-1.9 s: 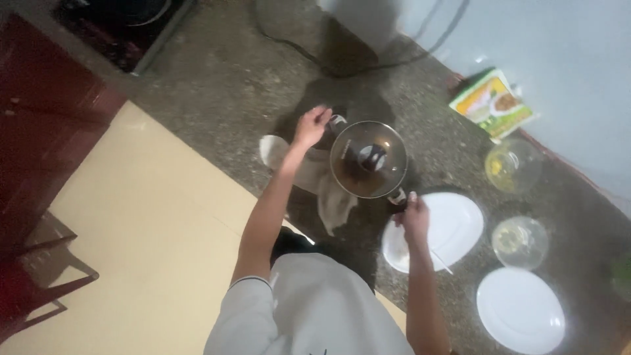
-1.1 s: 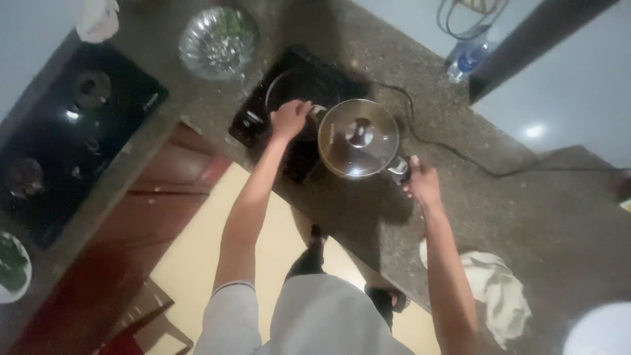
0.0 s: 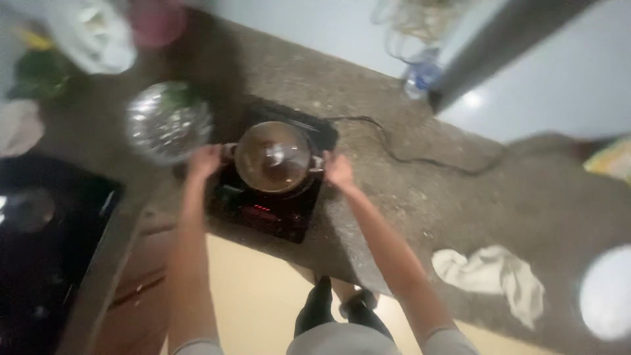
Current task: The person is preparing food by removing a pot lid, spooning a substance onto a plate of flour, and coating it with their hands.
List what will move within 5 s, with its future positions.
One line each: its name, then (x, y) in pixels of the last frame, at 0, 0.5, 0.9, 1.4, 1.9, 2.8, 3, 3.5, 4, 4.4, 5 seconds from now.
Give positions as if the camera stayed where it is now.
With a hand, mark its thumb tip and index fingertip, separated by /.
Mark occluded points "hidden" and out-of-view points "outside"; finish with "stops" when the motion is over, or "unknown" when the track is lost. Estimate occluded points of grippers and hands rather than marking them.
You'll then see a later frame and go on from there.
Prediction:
pot with glass lid: (272, 158) (260, 153) (260, 153) hidden hidden hidden hidden hidden hidden hidden hidden
white cloth: (493, 276) (493, 276) (489, 274) (505, 281) (513, 285) (494, 281) stops
large white oval plate with flour: (609, 294) (609, 294) (609, 294) (609, 294) (609, 294) (616, 287) (622, 290) (619, 292) (601, 283) stops
white plastic spoon: (625, 314) (625, 314) (625, 314) (625, 314) (612, 306) (622, 302) (605, 304) (595, 301) hidden hidden hidden
left hand: (222, 147)/(218, 156) (283, 207)/(292, 226) (497, 304)/(495, 279) (504, 282)/(495, 279) (561, 290)/(537, 281) (587, 321)/(570, 312) (595, 325)/(576, 315) (586, 324)/(570, 315) (563, 312)/(553, 306) (554, 306)/(549, 301) (559, 308)/(556, 305)
right hand: (325, 153)/(323, 170) (417, 247)/(415, 248) (501, 300)/(507, 296) (568, 331)/(565, 312) (627, 312)/(626, 308) outside (626, 314)/(621, 306) (621, 307)/(605, 302) (615, 309)/(600, 304) (610, 317)/(597, 315) (618, 310)/(610, 310)

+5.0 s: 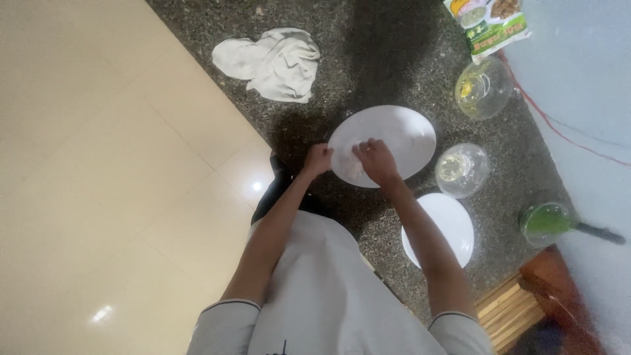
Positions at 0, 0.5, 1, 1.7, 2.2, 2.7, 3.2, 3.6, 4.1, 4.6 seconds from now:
large white oval plate with flour: (383, 146) (377, 139) (372, 138) (371, 138) (373, 137) (378, 143) stops
white plastic spoon: hidden (378, 181) (363, 177) (385, 161) (378, 154) (368, 155) (361, 147) (364, 155) (367, 164) (365, 155)
left hand: (329, 148)/(331, 150) (343, 177)/(341, 178) (352, 184)/(346, 183) (344, 182)/(338, 181) (342, 179)/(341, 179) (337, 172)/(332, 174) (336, 172)/(334, 178) stops
right hand: (364, 154)/(357, 149) (380, 199)/(384, 197) (367, 183)/(367, 192) (388, 173)/(395, 165) (382, 168)/(384, 157) (381, 162)/(373, 156) (372, 150)/(365, 144) (368, 162)/(359, 159) (378, 184)/(371, 168) (375, 161)/(372, 152)

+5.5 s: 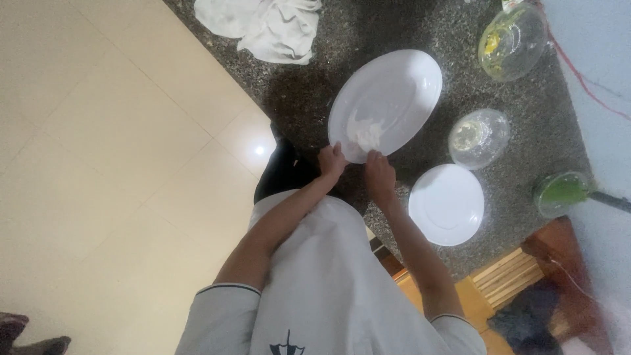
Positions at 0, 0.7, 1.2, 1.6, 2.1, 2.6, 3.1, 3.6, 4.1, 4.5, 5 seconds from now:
white plastic spoon: (368, 147) (381, 126) (373, 128) (368, 132) (364, 138) (363, 140) (363, 138) (367, 136) (371, 131) (385, 133) (402, 124)
left hand: (337, 142)/(340, 155) (346, 145)/(343, 149) (345, 144)/(341, 148) (347, 143)/(343, 145) (346, 144)/(340, 145) (344, 144)/(338, 147) (350, 144)/(345, 148) (353, 143)/(347, 146) (355, 144)/(350, 147) (349, 142)/(347, 147) (344, 143)/(343, 151)
right hand: (371, 167)/(375, 155) (391, 138)/(395, 129) (384, 137)/(388, 138) (377, 140)/(383, 138) (369, 143)/(378, 150) (368, 141)/(375, 155) (369, 137)/(372, 159) (369, 139)/(380, 156) (375, 130)/(370, 144) (390, 136)/(388, 145) (400, 140)/(411, 126)

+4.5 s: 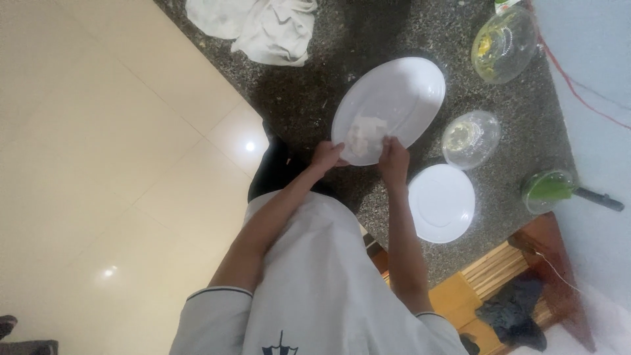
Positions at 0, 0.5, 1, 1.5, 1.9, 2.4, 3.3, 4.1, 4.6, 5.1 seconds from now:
large white oval plate with flour: (387, 110) (384, 114) (383, 113) (385, 111) (383, 107) (385, 109) (391, 113) (383, 108) (386, 124) (389, 122)
white plastic spoon: (382, 135) (397, 125) (368, 129) (365, 141) (357, 148) (368, 145) (410, 112) (404, 126) stops
left hand: (345, 143)/(342, 148) (340, 144)/(339, 153) (339, 142)/(337, 145) (342, 142)/(336, 144) (344, 142)/(340, 145) (348, 144)/(343, 146) (346, 131)/(334, 119) (335, 136)/(333, 136) (330, 139)/(330, 151) (334, 140)/(339, 150)
right hand: (386, 138)/(384, 147) (395, 141)/(407, 127) (370, 143)/(374, 128) (370, 151)/(372, 143) (363, 166)/(360, 152) (374, 147)/(378, 165) (402, 120)/(417, 109) (349, 147)/(356, 127) (358, 155)/(365, 138) (339, 143)/(366, 138)

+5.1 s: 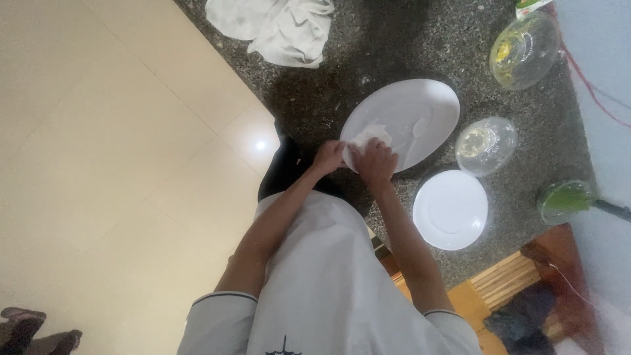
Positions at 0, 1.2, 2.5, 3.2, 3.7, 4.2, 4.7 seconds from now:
left hand: (345, 142)/(349, 152) (343, 140)/(341, 156) (345, 140)/(342, 157) (344, 145)/(340, 157) (343, 149)/(339, 149) stops
right hand: (349, 146)/(377, 141) (386, 137)/(376, 156) (381, 135)/(383, 138) (376, 134)/(384, 141) (385, 135)/(384, 137) (394, 142)/(394, 125) (379, 137)/(382, 137)

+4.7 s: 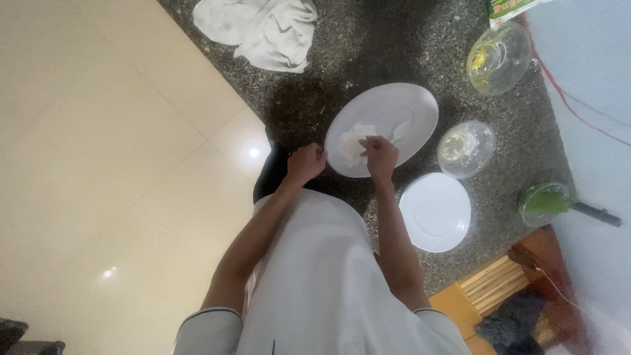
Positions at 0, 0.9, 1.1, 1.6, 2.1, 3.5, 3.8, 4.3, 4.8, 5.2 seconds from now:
white plastic spoon: (399, 133) (399, 133) (399, 133) (395, 130) (387, 132) (366, 125) (361, 130) (356, 147) (393, 131) (385, 125)
left hand: (326, 152)/(320, 151) (331, 157)/(324, 156) (334, 154)/(329, 157) (332, 149)/(330, 151) (336, 151)/(333, 153) (335, 149)/(334, 150) stops
right hand: (361, 139)/(364, 139) (352, 153)/(357, 136) (365, 147)/(368, 152) (390, 140)/(397, 142) (394, 142)/(396, 131) (372, 138)/(369, 127) (368, 144)/(364, 133) (367, 159)/(358, 150) (397, 146)/(397, 132) (389, 135)/(389, 129)

